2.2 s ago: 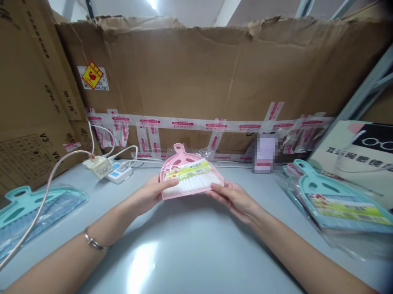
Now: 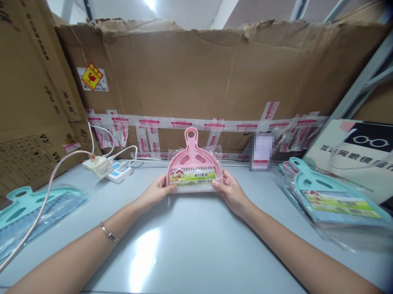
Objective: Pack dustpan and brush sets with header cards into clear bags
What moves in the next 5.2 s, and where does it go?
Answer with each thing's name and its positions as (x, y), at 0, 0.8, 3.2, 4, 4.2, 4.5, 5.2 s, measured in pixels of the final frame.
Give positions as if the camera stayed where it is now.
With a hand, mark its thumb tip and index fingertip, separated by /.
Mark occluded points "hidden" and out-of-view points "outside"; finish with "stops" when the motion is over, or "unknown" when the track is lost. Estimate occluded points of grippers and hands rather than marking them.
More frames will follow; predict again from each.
pink dustpan: (193, 169) (194, 171) (194, 182) (188, 185) (187, 198) (170, 202) (148, 184)
pink brush with white bristles: (193, 163) (193, 165) (189, 176) (187, 180) (190, 190) (181, 189) (187, 186)
yellow-green header card: (193, 176) (193, 175) (202, 188) (226, 182) stops
clear plastic bag: (194, 169) (195, 170) (26, 169) stops
left hand: (181, 187)/(180, 177) (181, 181)/(180, 175) (114, 132)/(122, 145) (182, 176)/(177, 167) (190, 184)/(189, 168) (167, 166)/(166, 159) (148, 222)/(149, 203)
right hand: (211, 181)/(212, 170) (209, 180)/(210, 169) (209, 179)/(210, 174) (210, 172)/(214, 164) (189, 184)/(189, 178) (185, 180)/(188, 179) (193, 193)/(186, 196)

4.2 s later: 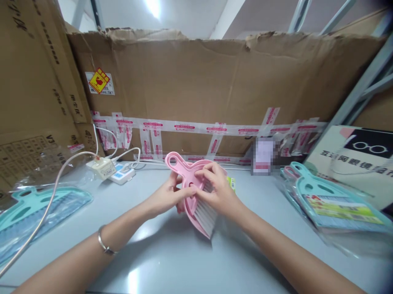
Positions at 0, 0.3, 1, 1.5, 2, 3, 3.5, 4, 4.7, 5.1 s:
pink dustpan: (195, 198) (182, 201) (154, 185) stops
pink brush with white bristles: (195, 192) (188, 190) (191, 189) (195, 188) (202, 182) (205, 185) stops
teal dustpan: (332, 203) (332, 203) (332, 203) (332, 203) (328, 200) (212, 160) (179, 151) (175, 168) (193, 173) (196, 182)
teal brush with blue bristles: (325, 195) (325, 195) (325, 195) (325, 195) (322, 194) (211, 159) (177, 148) (172, 164) (190, 169) (194, 177)
yellow-green header card: (341, 211) (341, 211) (341, 211) (341, 211) (335, 207) (209, 206) (224, 259) (246, 200) (234, 191) (234, 191)
clear plastic bag: (340, 220) (340, 220) (340, 220) (340, 220) (337, 216) (214, 164) (186, 157) (182, 175) (192, 159) (144, 157)
left hand: (196, 186)/(194, 171) (174, 168)/(173, 161) (152, 224)/(153, 204) (203, 224)/(204, 209) (215, 206)/(215, 201) (202, 151)/(202, 152) (165, 148)/(165, 147) (161, 160)/(165, 159) (163, 156)/(179, 157) unknown
right hand: (194, 186)/(194, 180) (191, 181)/(194, 181) (196, 195)/(189, 198) (231, 192)/(225, 184) (327, 186)/(334, 190) (226, 144)/(228, 144) outside/(213, 254) (247, 204)/(240, 196) (200, 184)/(202, 173) (206, 185)/(207, 176)

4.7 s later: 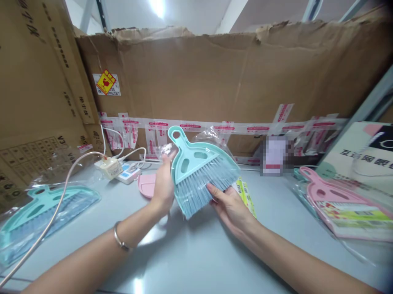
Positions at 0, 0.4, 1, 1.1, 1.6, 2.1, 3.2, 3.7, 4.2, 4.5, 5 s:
teal dustpan: (201, 174) (204, 183) (201, 193) (199, 196) (208, 186) (187, 194) (160, 178) (151, 180) stops
teal brush with blue bristles: (198, 170) (202, 178) (202, 188) (201, 191) (204, 177) (194, 178) (209, 180) stops
clear plastic bag: (200, 159) (151, 157) (69, 154) stops
pink dustpan: (341, 206) (341, 206) (341, 206) (341, 206) (341, 206) (341, 206) (342, 209) (295, 198) (231, 182) (201, 170) (189, 164)
pink brush with white bristles: (335, 199) (335, 199) (335, 199) (335, 199) (335, 199) (335, 199) (334, 199) (285, 187) (225, 173) (195, 163) (186, 158)
yellow-green header card: (351, 214) (351, 214) (351, 214) (351, 214) (351, 214) (351, 214) hidden hidden (233, 186) (208, 177) (228, 174)
clear plastic bag: (349, 225) (349, 225) (349, 225) (349, 225) (349, 225) (349, 225) (357, 231) (306, 218) (242, 201) (208, 181) (198, 174)
right hand: (208, 185)/(209, 174) (214, 186)/(214, 176) (212, 193)/(206, 188) (213, 190)/(210, 183) (205, 180)/(202, 177) (197, 182)/(193, 181) (299, 183)/(293, 177) unknown

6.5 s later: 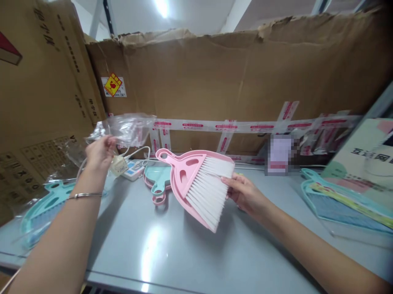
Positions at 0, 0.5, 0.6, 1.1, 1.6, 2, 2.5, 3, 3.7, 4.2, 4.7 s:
pink dustpan: (200, 185) (199, 181) (201, 180) (202, 189) (171, 160) (165, 170) (167, 171) (151, 172) stops
pink brush with white bristles: (197, 180) (196, 176) (198, 175) (201, 182) (219, 158) (205, 173) (210, 175) stops
clear plastic bag: (125, 131) (88, 146) (88, 146) (88, 146) (88, 146) (88, 146) (88, 146) (88, 146) (88, 146) (88, 146) hidden
teal dustpan: (344, 204) (344, 204) (344, 204) (344, 204) (344, 204) (344, 204) (343, 195) (342, 189) (190, 154) (200, 166) (206, 176)
teal brush with blue bristles: (338, 201) (338, 201) (338, 201) (338, 201) (338, 201) (338, 201) (338, 190) (337, 182) (188, 152) (197, 164) (205, 174)
yellow-green header card: (351, 203) (351, 203) (351, 203) (351, 203) (351, 203) (351, 203) (355, 196) (357, 192) (195, 147) (204, 159) (209, 165)
clear plastic bag: (347, 218) (347, 218) (347, 218) (347, 218) (347, 218) (347, 218) (344, 207) (342, 202) (196, 165) (198, 172) (155, 161)
right hand: (220, 179)/(219, 183) (219, 179)/(221, 184) (220, 178)/(222, 184) (203, 174)/(199, 162) (217, 166)/(207, 158) (216, 181)/(204, 182) unknown

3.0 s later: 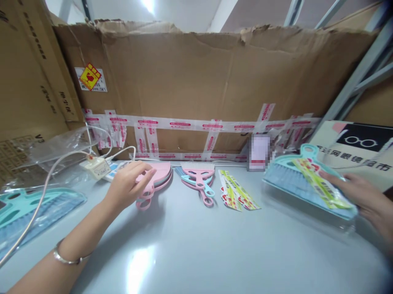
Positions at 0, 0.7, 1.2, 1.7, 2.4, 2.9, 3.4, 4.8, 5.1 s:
teal dustpan: (309, 181) (176, 155) (186, 168) (194, 177) (180, 189) hidden hidden (144, 175) (136, 164)
teal brush with blue bristles: (305, 176) (174, 152) (184, 165) (192, 175) (182, 185) (172, 183) (199, 161) (203, 173) (205, 172)
yellow-green header card: (319, 183) (181, 147) (191, 160) (197, 164) (187, 176) (238, 186) stops
clear plastic bag: (309, 192) (183, 166) (185, 173) (135, 163) (52, 145) stops
left hand: (154, 171)/(152, 177) (157, 148)/(163, 152) (151, 148)/(168, 155) unknown
right hand: (309, 167)/(326, 173) (209, 161)/(211, 164) (203, 170)/(205, 170) (209, 170)/(208, 169) (200, 171)/(198, 173) (220, 159)/(224, 153) (206, 164)/(206, 162) (206, 177)/(196, 174) (208, 172)/(198, 168)

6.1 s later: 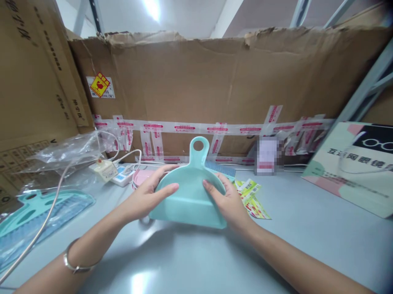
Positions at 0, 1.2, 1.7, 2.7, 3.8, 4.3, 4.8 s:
teal dustpan: (190, 194) (179, 199) (182, 203) (196, 211) (192, 193) (190, 191) (186, 188)
teal brush with blue bristles: (224, 172) (253, 145) (187, 195) (195, 202) (192, 185) (189, 183) (185, 180)
yellow-green header card: (247, 190) (247, 190) (247, 190) (247, 190) (247, 190) (244, 190) (208, 206)
left hand: (176, 185)/(181, 169) (169, 180)/(168, 167) (176, 177)/(179, 168) (190, 186)/(192, 183) (178, 181)/(179, 176) (177, 179)/(177, 179) (175, 180)/(175, 178)
right hand: (203, 181)/(206, 185) (256, 150)/(256, 151) (197, 184)/(194, 182) (196, 186)/(188, 183) (250, 178)/(257, 176) (250, 188)/(262, 187) (222, 181)/(222, 178)

